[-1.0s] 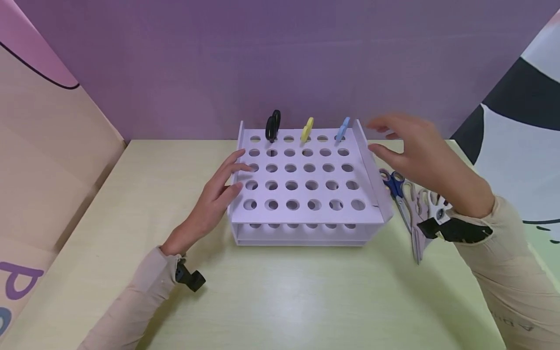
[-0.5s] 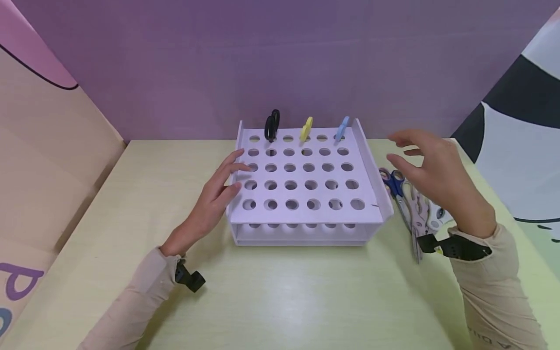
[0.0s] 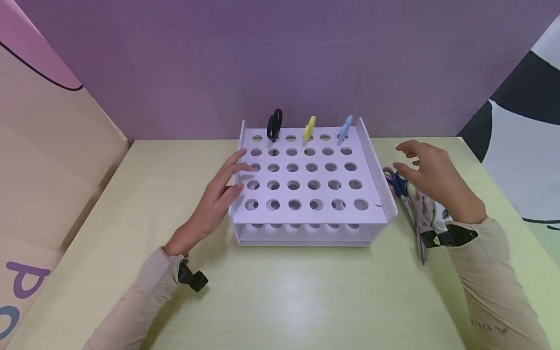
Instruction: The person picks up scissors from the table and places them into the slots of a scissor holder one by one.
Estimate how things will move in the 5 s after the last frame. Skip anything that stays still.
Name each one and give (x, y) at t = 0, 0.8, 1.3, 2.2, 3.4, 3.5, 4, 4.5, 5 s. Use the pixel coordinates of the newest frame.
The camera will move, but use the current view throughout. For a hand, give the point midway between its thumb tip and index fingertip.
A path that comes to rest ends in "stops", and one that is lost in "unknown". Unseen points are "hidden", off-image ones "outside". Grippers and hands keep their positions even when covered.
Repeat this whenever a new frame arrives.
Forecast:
dark blue-handled scissors: (403, 194) (402, 187) (401, 189) (406, 184) (408, 159) (409, 157) (410, 144) (423, 126) (419, 125)
right hand: (402, 158) (395, 175) (397, 177) (407, 163) (421, 143) (424, 139) (427, 128) (443, 112) (446, 114)

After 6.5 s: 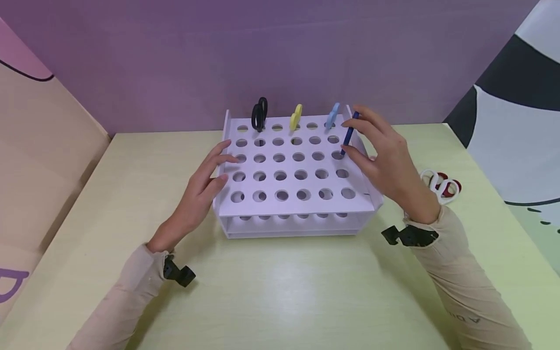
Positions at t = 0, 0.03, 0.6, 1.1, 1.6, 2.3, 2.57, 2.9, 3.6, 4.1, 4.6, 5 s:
white kitchen scissors: (435, 196) (435, 196) (435, 196) (435, 196) (435, 196) (435, 196) (435, 196) (435, 196) (435, 196) (435, 196) (432, 207) (439, 214)

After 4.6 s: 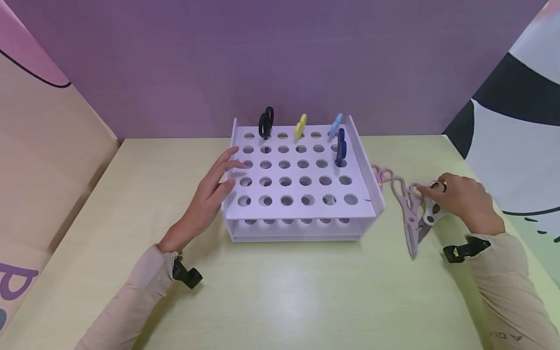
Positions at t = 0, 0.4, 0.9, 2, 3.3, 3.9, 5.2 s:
white kitchen scissors: (432, 211) (438, 218) (435, 215) (436, 207) (432, 187) hidden (364, 135)
right hand: (433, 186) (435, 189) (436, 182) (435, 169) (440, 147) (458, 135) (383, 120)

